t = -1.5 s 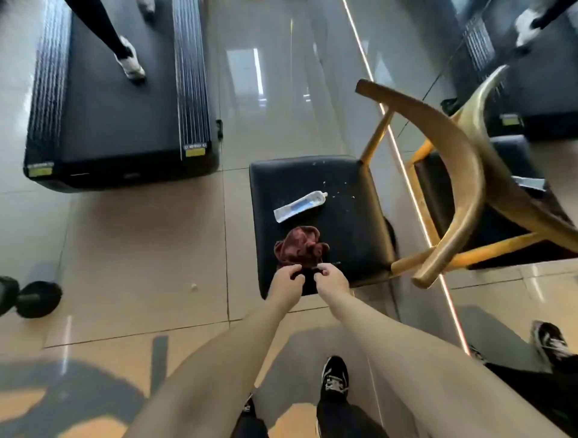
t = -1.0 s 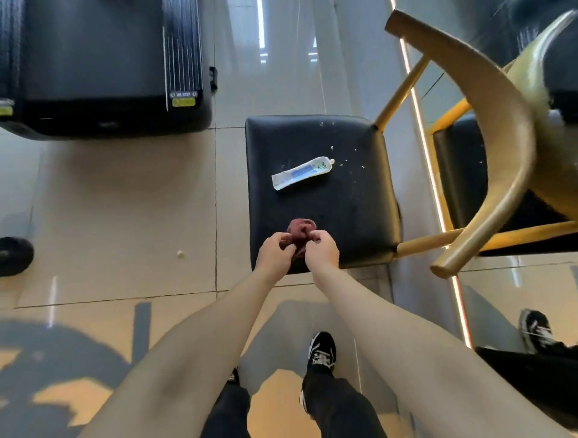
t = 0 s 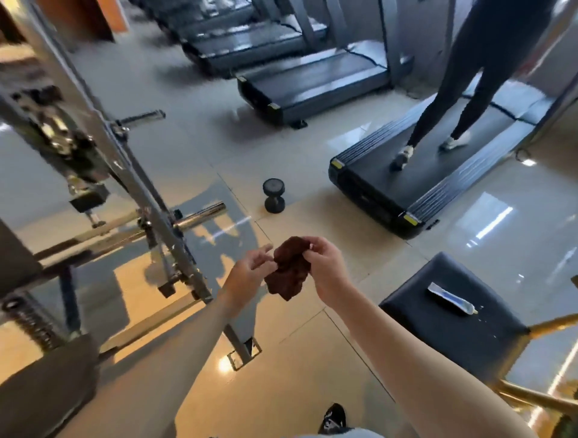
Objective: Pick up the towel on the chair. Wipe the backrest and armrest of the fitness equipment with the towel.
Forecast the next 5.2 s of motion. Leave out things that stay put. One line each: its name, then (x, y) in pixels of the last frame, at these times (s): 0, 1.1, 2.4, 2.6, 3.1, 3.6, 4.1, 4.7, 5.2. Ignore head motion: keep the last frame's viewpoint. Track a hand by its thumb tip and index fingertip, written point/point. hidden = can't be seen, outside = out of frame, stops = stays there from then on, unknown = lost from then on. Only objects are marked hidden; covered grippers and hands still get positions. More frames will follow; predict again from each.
reddish-brown towel: (289, 267) outside outside outside outside outside outside outside outside
left hand: (278, 264)/(277, 263) outside outside outside outside outside outside outside outside
right hand: (308, 260)/(296, 246) outside outside outside outside outside outside outside outside

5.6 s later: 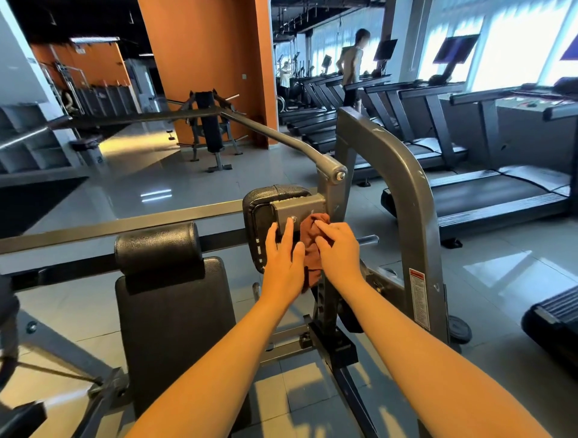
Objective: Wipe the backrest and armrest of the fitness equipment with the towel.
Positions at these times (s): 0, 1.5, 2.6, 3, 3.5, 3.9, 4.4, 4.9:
reddish-brown towel: (312, 246) (307, 237) (293, 259) (311, 264) (341, 233) (344, 216) (343, 228) (339, 240)
left hand: (300, 241)/(290, 216) (297, 241)/(290, 221) (295, 254)/(280, 233) (303, 262)/(304, 240) (334, 238)/(335, 217) (338, 212)/(331, 194) (335, 223)/(333, 206) (335, 241)/(338, 222)
right hand: (322, 236)/(318, 223) (314, 229)/(311, 217) (303, 249)/(296, 241) (329, 246)/(319, 240) (353, 225)/(346, 216) (359, 220)/(350, 207) (354, 223)/(343, 213) (342, 237)/(339, 225)

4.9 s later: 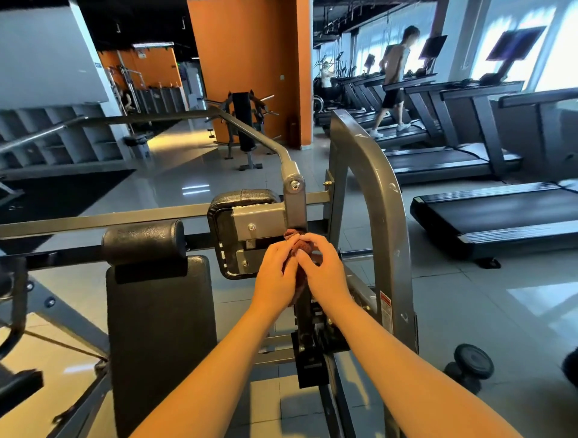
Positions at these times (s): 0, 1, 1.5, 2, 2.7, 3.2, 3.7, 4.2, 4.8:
reddish-brown towel: (298, 253) (302, 270) (302, 275) (296, 271) (297, 293) (299, 294) (299, 278) (300, 324) outside
left hand: (294, 253)/(299, 234) (287, 274)/(290, 258) (287, 271)/(291, 257) (281, 271)/(288, 257) (285, 276)/(289, 260) (285, 282)/(288, 266) (284, 287)/(288, 270) (296, 315)/(301, 301) outside
right hand: (301, 250)/(299, 236) (306, 255)/(309, 249) (306, 265)/(302, 259) (298, 266)/(294, 258) (305, 283)/(300, 275) (309, 289)/(300, 282) (304, 277)/(299, 266) (308, 314)/(301, 299) outside/(325, 421)

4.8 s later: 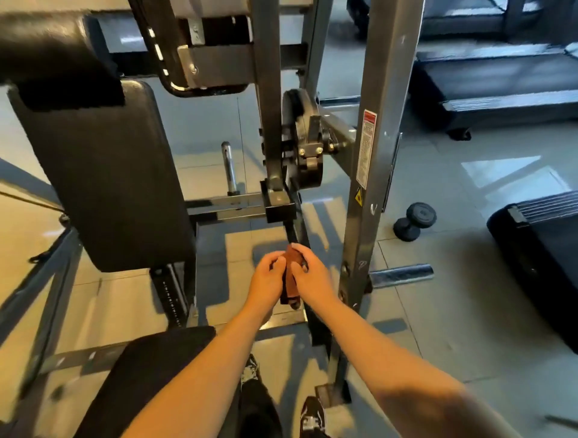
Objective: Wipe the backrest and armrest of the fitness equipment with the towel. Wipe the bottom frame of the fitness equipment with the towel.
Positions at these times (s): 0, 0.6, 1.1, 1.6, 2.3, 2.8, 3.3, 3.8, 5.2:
reddish-brown towel: (292, 272) (294, 313) (308, 286) (297, 287) (303, 301) (303, 295) (303, 296) (302, 294) (275, 366)
left hand: (281, 259)/(289, 256) (289, 315)/(295, 309) (303, 288)/(306, 280) (296, 287)/(294, 281) (306, 300)/(306, 294) (303, 295)/(304, 288) (303, 297)/(305, 290) (302, 292)/(302, 284) (266, 360)/(272, 351)
right hand: (294, 261)/(290, 243) (319, 314)/(314, 306) (312, 292)/(307, 288) (314, 293)/(311, 290) (310, 298)/(309, 297) (312, 295)/(310, 296) (314, 296)/(310, 295) (309, 297)/(308, 294) (277, 362)/(277, 345)

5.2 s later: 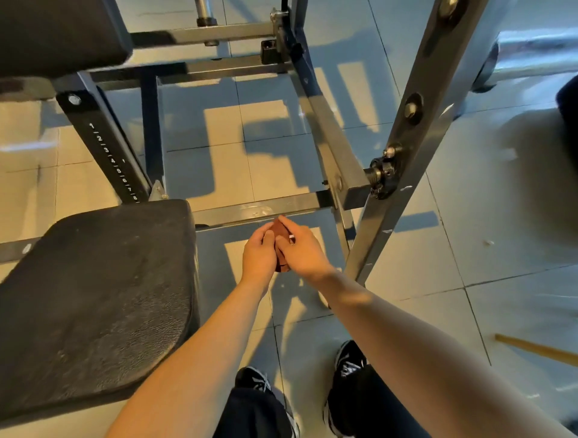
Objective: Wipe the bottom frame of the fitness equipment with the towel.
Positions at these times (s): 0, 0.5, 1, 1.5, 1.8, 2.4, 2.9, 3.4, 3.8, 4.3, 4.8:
reddish-brown towel: (282, 242) (304, 210) (293, 206) (300, 203) (286, 206) (297, 212) (302, 211) (304, 208) (293, 211) (293, 205) (275, 207)
left hand: (268, 234)/(276, 224) (286, 223)/(286, 214) (282, 219)/(282, 208) (280, 218)/(280, 209) (274, 218)/(275, 208) (278, 222)/(277, 211) (278, 222)/(276, 211) (280, 223)/(278, 211) (273, 223)/(271, 211) (264, 225)/(261, 214) (251, 229)/(247, 217)
right hand: (284, 234)/(283, 214) (309, 219)/(304, 203) (298, 216)/(288, 204) (308, 211)/(304, 198) (282, 216)/(278, 203) (303, 214)/(303, 199) (306, 214)/(308, 198) (307, 209)/(308, 195) (297, 209)/(295, 197) (293, 213)/(292, 197) (270, 216)/(268, 202)

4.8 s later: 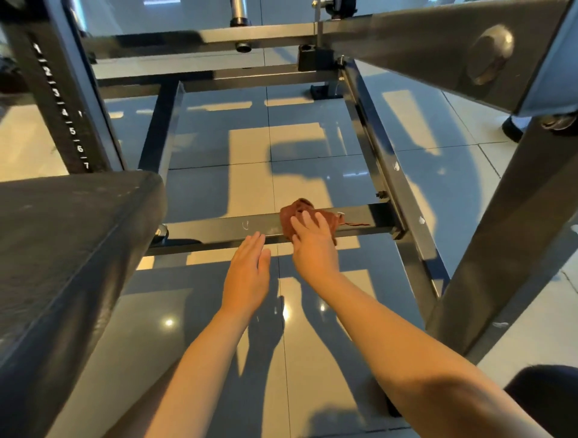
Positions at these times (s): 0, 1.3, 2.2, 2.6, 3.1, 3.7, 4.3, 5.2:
reddish-brown towel: (305, 220) (279, 223) (279, 227) (269, 231) (242, 229) (252, 233) (279, 227) (354, 245)
left hand: (265, 250)/(261, 234) (225, 252)/(221, 238) (229, 253)/(224, 238) (239, 241)/(237, 222) (245, 244)/(249, 229) (251, 255)/(258, 231) (278, 239)/(281, 225) (347, 231)/(343, 205)
right hand: (297, 233)/(295, 213) (275, 235)/(267, 216) (284, 248)/(270, 218) (278, 227)/(276, 209) (283, 235)/(279, 218) (279, 235)/(274, 220) (318, 236)/(318, 219) (373, 234)/(359, 217)

